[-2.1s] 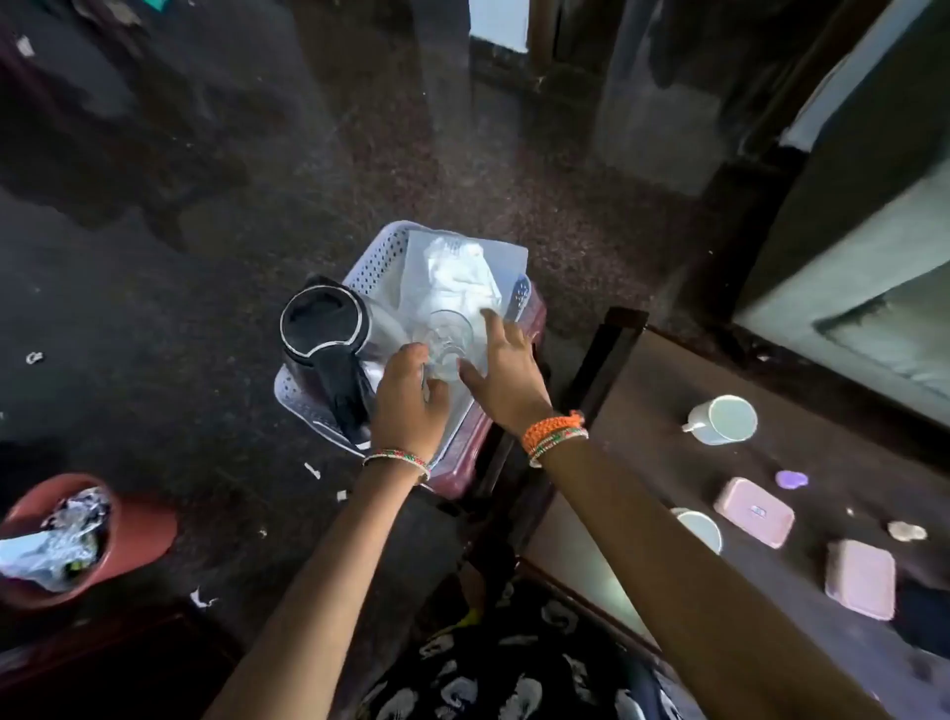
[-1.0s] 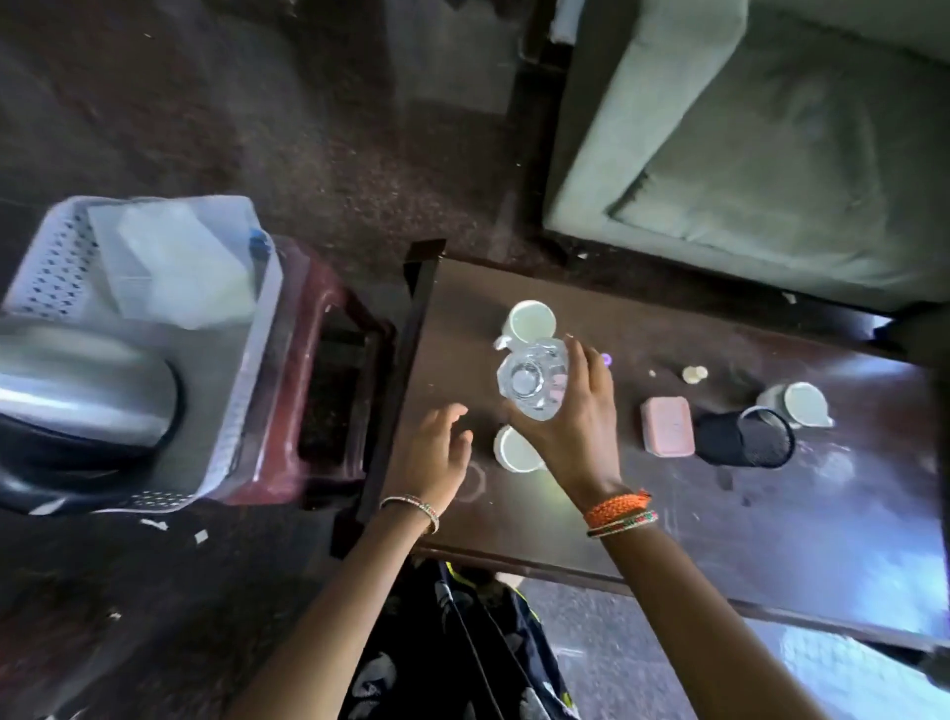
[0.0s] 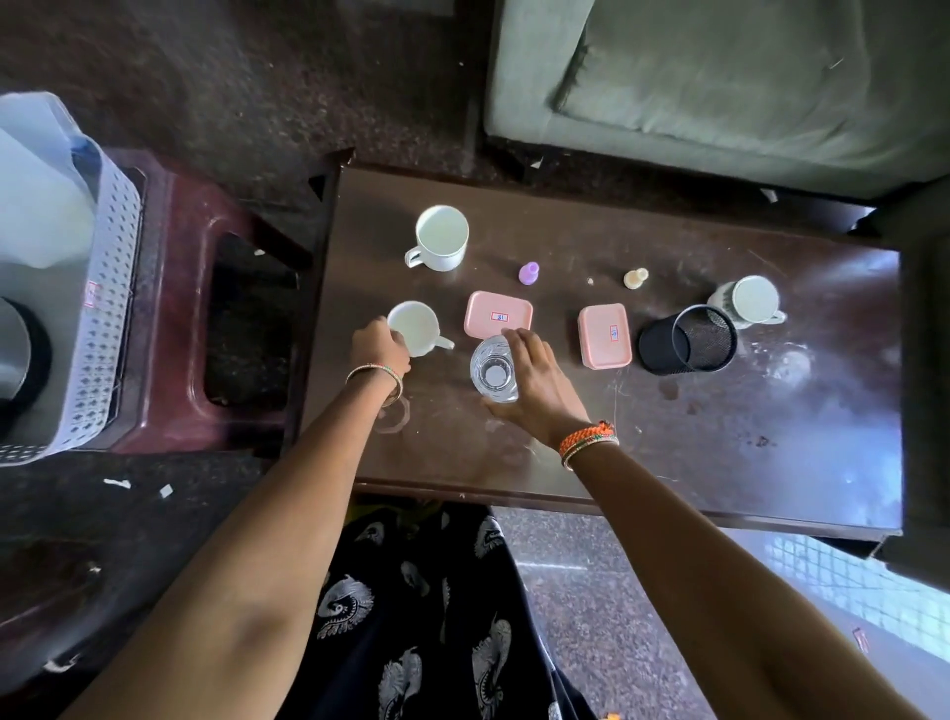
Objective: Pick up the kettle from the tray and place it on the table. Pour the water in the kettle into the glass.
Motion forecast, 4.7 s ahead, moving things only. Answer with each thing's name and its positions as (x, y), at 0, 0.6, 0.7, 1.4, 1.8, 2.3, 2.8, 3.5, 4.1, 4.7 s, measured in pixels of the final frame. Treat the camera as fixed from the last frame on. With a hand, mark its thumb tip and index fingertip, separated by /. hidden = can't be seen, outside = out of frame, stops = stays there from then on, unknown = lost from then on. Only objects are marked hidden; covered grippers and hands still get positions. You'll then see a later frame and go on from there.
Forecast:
steel kettle with black lid and handle: (18, 364) (18, 364) (18, 364) (56, 319) (4, 252) (479, 341) (602, 368) (604, 445) (619, 441) (627, 431)
left hand: (387, 332)/(387, 337) (213, 309)/(218, 266) (42, 271)/(56, 218) outside outside (291, 336)/(301, 301) (482, 392)/(482, 365) (463, 388)/(472, 380) (467, 383)/(473, 379) (466, 381)/(469, 381)
right hand: (481, 402)/(508, 333) (340, 311)/(346, 267) (227, 296)/(222, 262) outside outside (376, 397)/(469, 486) (700, 412)/(721, 485) (635, 431)/(695, 486) (599, 378)/(647, 434) (570, 349)/(613, 388)

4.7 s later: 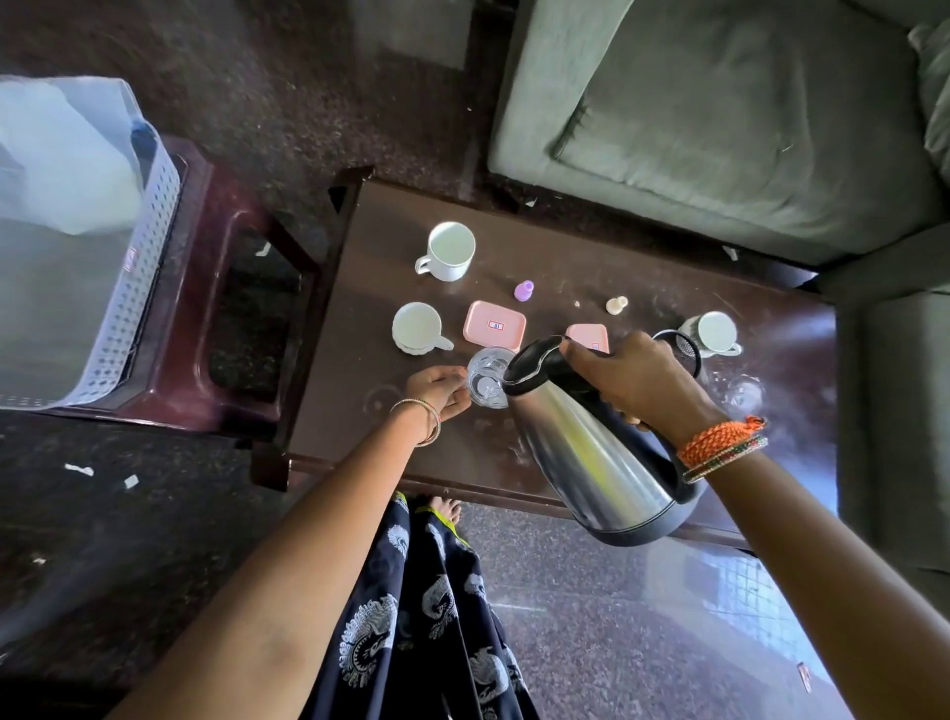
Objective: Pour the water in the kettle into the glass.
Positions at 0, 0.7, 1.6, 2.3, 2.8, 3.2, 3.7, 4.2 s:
steel kettle with black lid and handle: (601, 442) (603, 438) (601, 437) (607, 444) (604, 444) (596, 449) (603, 459) (481, 381)
left hand: (464, 376)/(467, 375) (458, 380)/(465, 373) (496, 414)/(487, 350) (496, 414)/(488, 354) (485, 412)/(473, 364) (470, 408)/(465, 362) (445, 396)/(465, 375) (363, 336)/(378, 332)
right hand: (566, 340)/(599, 379) (560, 343)/(601, 383) (559, 349)/(594, 379) (554, 350)/(595, 373) (576, 362)/(618, 408) (596, 388)/(641, 442) (629, 417)/(692, 474) (565, 299)/(619, 387)

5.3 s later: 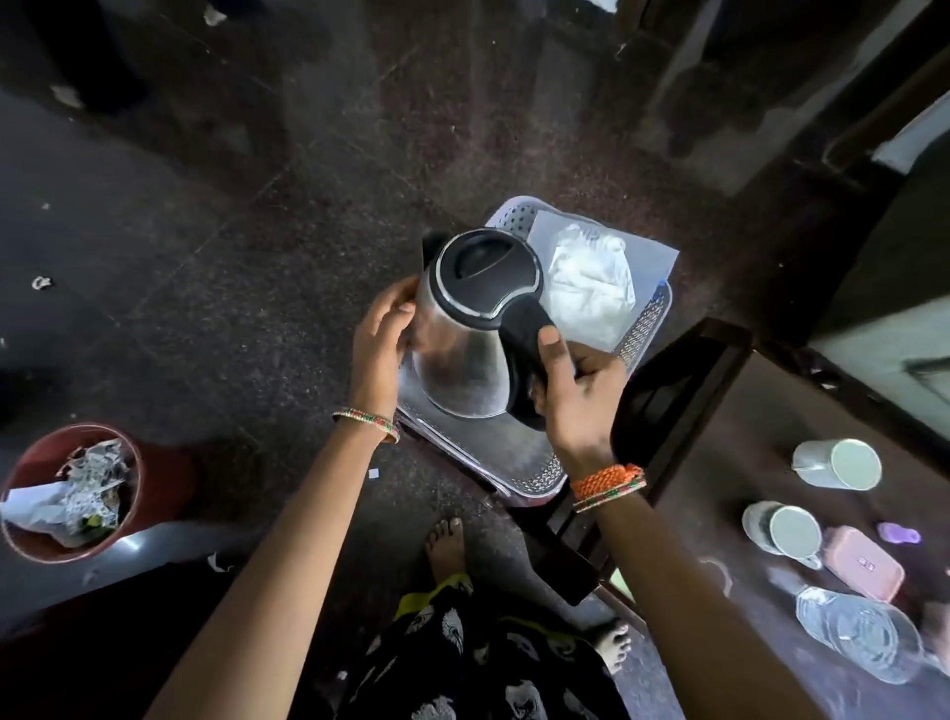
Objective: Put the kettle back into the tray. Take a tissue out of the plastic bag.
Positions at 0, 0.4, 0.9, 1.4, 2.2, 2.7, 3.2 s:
steel kettle with black lid and handle: (475, 327) (470, 354) (471, 364) stops
clear plastic bag with blue zip: (597, 279) (597, 279) (597, 279) (592, 287) (710, 325) outside outside
white tissue: (589, 282) (589, 282) (589, 282) (586, 299) (697, 311) (949, 636) outside
left hand: (408, 314)/(426, 280) (411, 336)/(419, 321) (481, 270)/(478, 206) (586, 238)/(606, 227) (797, 413)/(813, 285) outside outside
right hand: (545, 320)/(557, 390) (532, 364)/(546, 418) (598, 370)/(615, 344) (634, 280)/(685, 257) (834, 337)/(853, 350) outside outside

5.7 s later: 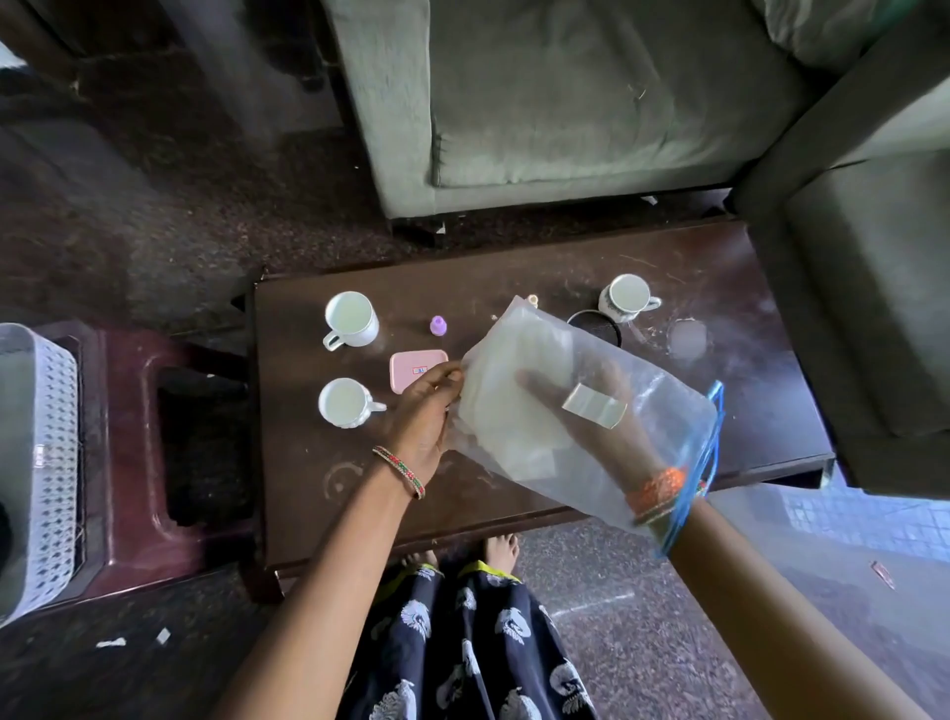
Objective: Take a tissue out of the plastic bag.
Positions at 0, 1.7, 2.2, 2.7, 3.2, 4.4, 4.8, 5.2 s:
clear plastic bag with blue zip: (579, 419) (551, 428) (548, 431) (525, 413) (498, 382) (454, 374) (429, 414) (399, 480)
white tissue: hidden hidden hidden (576, 431) (620, 376) (541, 381) (526, 396) (508, 468)
left hand: (463, 376)/(477, 366) (469, 383)/(466, 380) (463, 391)/(468, 371) (433, 385)/(436, 366) (413, 390)/(410, 362) (331, 366)/(406, 367) (367, 367)/(353, 329) (354, 489)/(360, 461)

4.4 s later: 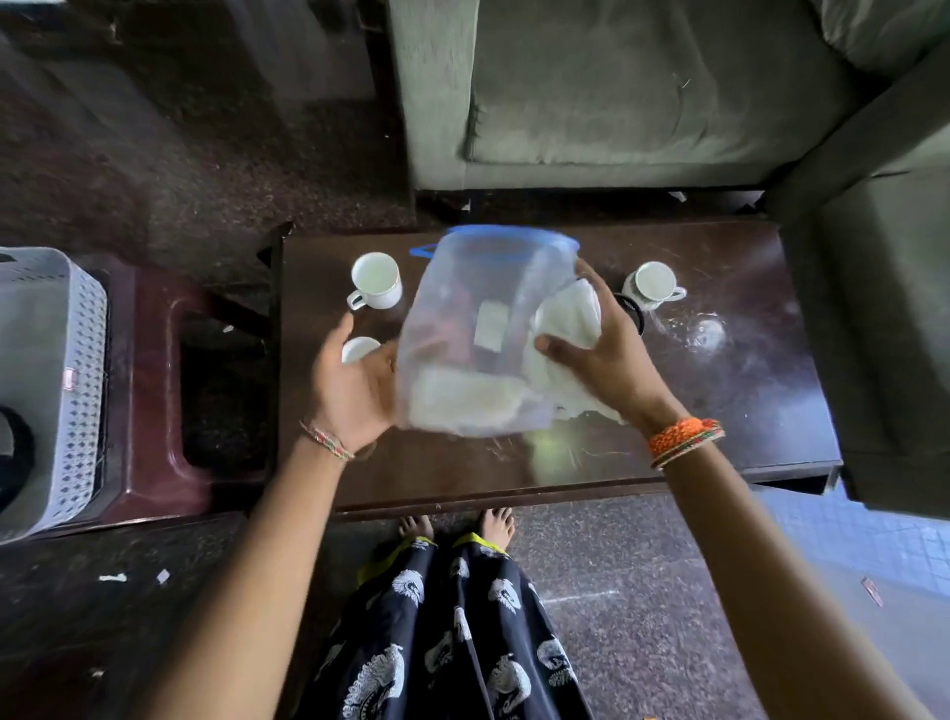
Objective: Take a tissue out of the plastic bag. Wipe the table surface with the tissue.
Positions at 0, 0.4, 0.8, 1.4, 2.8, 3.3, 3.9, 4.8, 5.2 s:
clear plastic bag with blue zip: (482, 334) (457, 370) (423, 432) (336, 450) (331, 443) stops
white tissue: (567, 349) (555, 359) (526, 432) (410, 464) (642, 297) (644, 295) (633, 321) (608, 308) (610, 318)
left hand: (363, 313)/(434, 324) (395, 321)/(385, 282) (374, 437)/(382, 411) (294, 422)/(285, 432) (637, 299)/(636, 291) (641, 331)/(626, 281) (625, 320)/(629, 315) (601, 309)/(597, 299) (598, 305)/(598, 309)
right hand: (538, 341)/(563, 266) (526, 341)/(523, 320) (494, 434)/(504, 411) (405, 445)/(406, 435) (669, 275)/(667, 243) (677, 274)/(669, 264) (656, 286)/(645, 270) (632, 313)/(629, 292) (631, 316)/(634, 326)

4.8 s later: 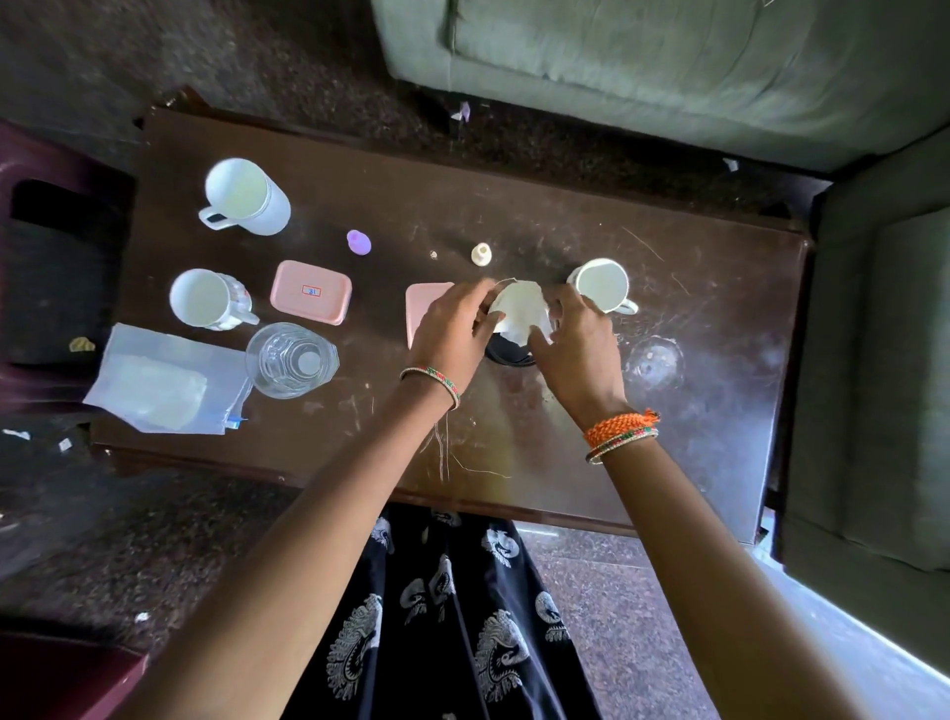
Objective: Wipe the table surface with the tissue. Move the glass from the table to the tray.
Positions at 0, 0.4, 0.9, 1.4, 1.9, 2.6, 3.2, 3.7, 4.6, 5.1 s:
clear drinking glass: (292, 361) (292, 361) (292, 361) (292, 361) (292, 361) (292, 361) (292, 361) (293, 361) (437, 168) (439, 190)
white tissue: (520, 310) (523, 322) (513, 313) (510, 326) (516, 320) (495, 329) (490, 334) (488, 311) (540, 189) (534, 211)
black mesh cylindrical holder: (512, 337) (512, 337) (512, 337) (512, 337) (512, 337) (506, 327) (494, 335) (486, 318) (534, 202) (534, 219)
left hand: (498, 313)/(499, 297) (497, 307)/(501, 310) (500, 319)/(494, 301) (491, 305)/(489, 311) (502, 314)/(491, 300) (449, 358)/(435, 329) (325, 394)/(262, 329) (322, 393)/(272, 332) (457, 212)/(419, 129) (456, 229)/(419, 154)
right hand: (539, 328)/(546, 299) (542, 329)/(547, 341) (524, 304)/(523, 247) (520, 317)/(532, 305) (544, 315)/(549, 312) (482, 364)/(506, 296) (473, 366)/(505, 307) (457, 336)/(516, 284) (521, 227)/(555, 144) (522, 252)/(540, 171)

